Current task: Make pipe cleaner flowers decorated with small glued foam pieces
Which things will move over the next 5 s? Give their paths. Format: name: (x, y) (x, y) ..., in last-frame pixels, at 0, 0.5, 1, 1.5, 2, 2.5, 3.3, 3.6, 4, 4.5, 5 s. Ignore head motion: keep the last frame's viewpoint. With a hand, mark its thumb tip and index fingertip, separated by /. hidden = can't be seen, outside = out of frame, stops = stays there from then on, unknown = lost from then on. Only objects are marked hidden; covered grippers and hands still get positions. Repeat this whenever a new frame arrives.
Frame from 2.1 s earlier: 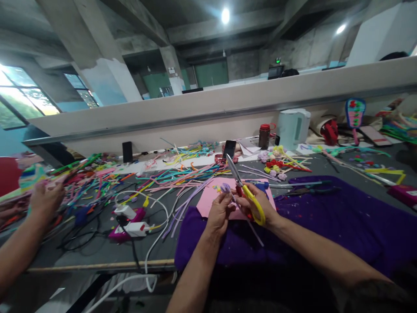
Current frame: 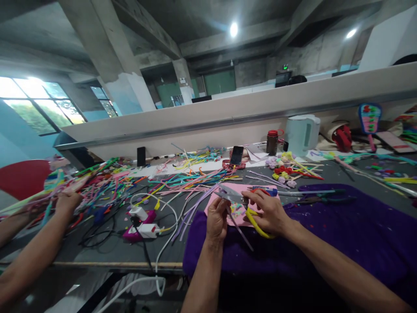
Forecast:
red and yellow handled scissors: (248, 206) (247, 206) (247, 206) (247, 206) (255, 204) (252, 198) (253, 204) (250, 209) (247, 208) stops
purple pipe cleaner flower with stem: (231, 216) (231, 216) (231, 217) (231, 217) (230, 213) (242, 212) (232, 219) (232, 218) (233, 214) stops
left hand: (228, 199)/(229, 199) (226, 199)/(228, 201) (226, 200)/(228, 202) (226, 200)/(227, 201) (222, 199)/(225, 199) (233, 198)/(238, 197) (224, 199)/(226, 198) stops

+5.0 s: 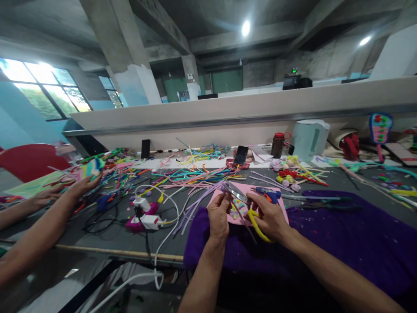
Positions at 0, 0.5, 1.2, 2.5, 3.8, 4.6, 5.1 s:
red and yellow handled scissors: (250, 207) (250, 206) (251, 205) (261, 205) (339, 222) (333, 227) (337, 228)
left hand: (231, 196)/(231, 197) (231, 196)/(232, 199) (231, 197)/(232, 197) (236, 199)/(240, 198) (238, 196)/(240, 196) stops
right hand: (249, 215)/(247, 197) (250, 215)/(247, 196) (251, 215)/(247, 196) (254, 209)/(253, 194) (333, 228)/(331, 212) (341, 230)/(327, 216) (258, 202)/(253, 197)

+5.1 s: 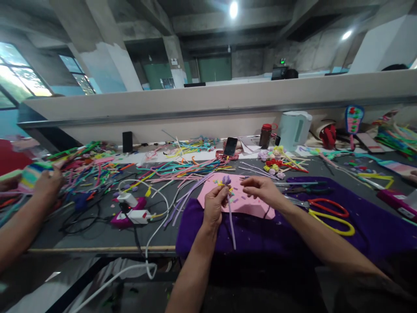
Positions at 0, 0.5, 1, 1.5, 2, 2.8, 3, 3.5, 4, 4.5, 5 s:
purple pipe cleaner flower with stem: (230, 206) (232, 206) (227, 203) (230, 203) (235, 204) (235, 205) (234, 205) (238, 204) (237, 205) (238, 205) (236, 200)
right hand: (245, 190)/(241, 186) (235, 187)/(230, 185) (237, 186)/(233, 183) (229, 191)/(229, 196) (227, 193)/(230, 200) (226, 194)/(230, 202) (227, 195)/(230, 202) (231, 190)/(230, 197) (230, 194)/(228, 200) stops

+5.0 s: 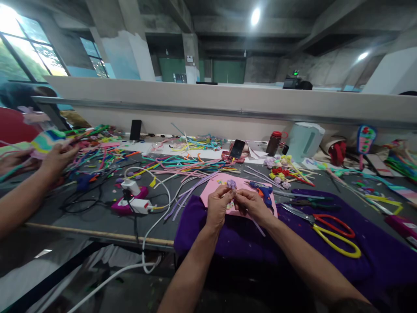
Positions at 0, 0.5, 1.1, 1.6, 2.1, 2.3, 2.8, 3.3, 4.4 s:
purple pipe cleaner flower with stem: (243, 203) (243, 205) (242, 201) (242, 202) (224, 202) (223, 200) (227, 201) (221, 193) (219, 191)
left hand: (235, 192)/(236, 193) (234, 191)/(235, 195) (236, 191)/(237, 189) (236, 191)/(236, 190) (225, 183)/(225, 185) (225, 183)/(224, 184) (229, 184)/(230, 186) (224, 173)/(225, 175) (225, 177)/(225, 178)
right hand: (237, 195)/(234, 201) (236, 196)/(233, 203) (239, 193)/(238, 200) (238, 193)/(238, 202) (252, 184)/(248, 186) (252, 186)/(249, 187) (248, 196)/(246, 197) (238, 203)/(235, 202) (243, 193)/(242, 191)

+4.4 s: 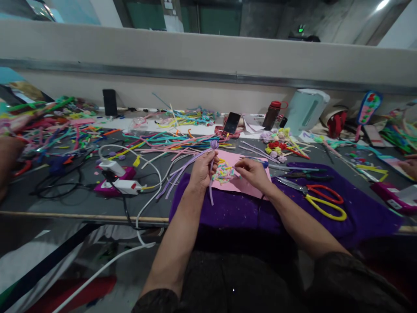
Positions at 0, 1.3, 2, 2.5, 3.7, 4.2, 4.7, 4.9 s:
purple pipe cleaner flower with stem: (210, 169) (211, 170) (210, 170) (206, 178) (218, 204) (233, 196) (217, 206) (217, 206)
left hand: (217, 153)/(218, 155) (217, 153)/(217, 155) (215, 154)/(218, 156) (212, 160)/(214, 162) (227, 193)/(230, 195) (234, 200)/(235, 197) (219, 192)/(220, 191) (209, 182)/(208, 182)
right hand: (237, 169)/(235, 168) (235, 165)/(232, 162) (229, 169)/(231, 171) (230, 174)/(226, 172) (232, 176)/(229, 177) (233, 172)/(231, 173) (307, 185)/(305, 183) (319, 203)/(312, 191)

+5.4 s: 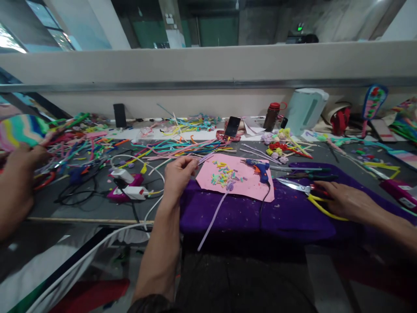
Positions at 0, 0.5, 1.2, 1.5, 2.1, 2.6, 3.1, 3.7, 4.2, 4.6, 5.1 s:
red and yellow handled scissors: (311, 193) (330, 199) (242, 158) (244, 159) (244, 171) (244, 174) (244, 176) (245, 175) (252, 178) (254, 180) (256, 181)
straight purple pipe cleaner: (199, 163) (202, 162) (198, 161) (192, 152) (202, 174) (215, 182) (220, 177) (221, 182) (228, 182) stops
left hand: (197, 161)/(198, 164) (200, 165)/(199, 164) (195, 161)/(196, 160) (193, 153)/(193, 153) (209, 164)/(210, 169) (226, 171)/(225, 177) (222, 180)/(219, 188) (225, 183)/(222, 189) (230, 184)/(224, 189) stops
right hand: (329, 201)/(315, 185) (334, 208)/(331, 183) (242, 165)/(238, 151) (241, 166)/(239, 150) (239, 176)/(236, 164) (238, 177)/(237, 168) (239, 177)/(237, 177) (240, 178)/(240, 180) (245, 182)/(246, 184) (247, 182)/(248, 185) (250, 183)/(251, 188)

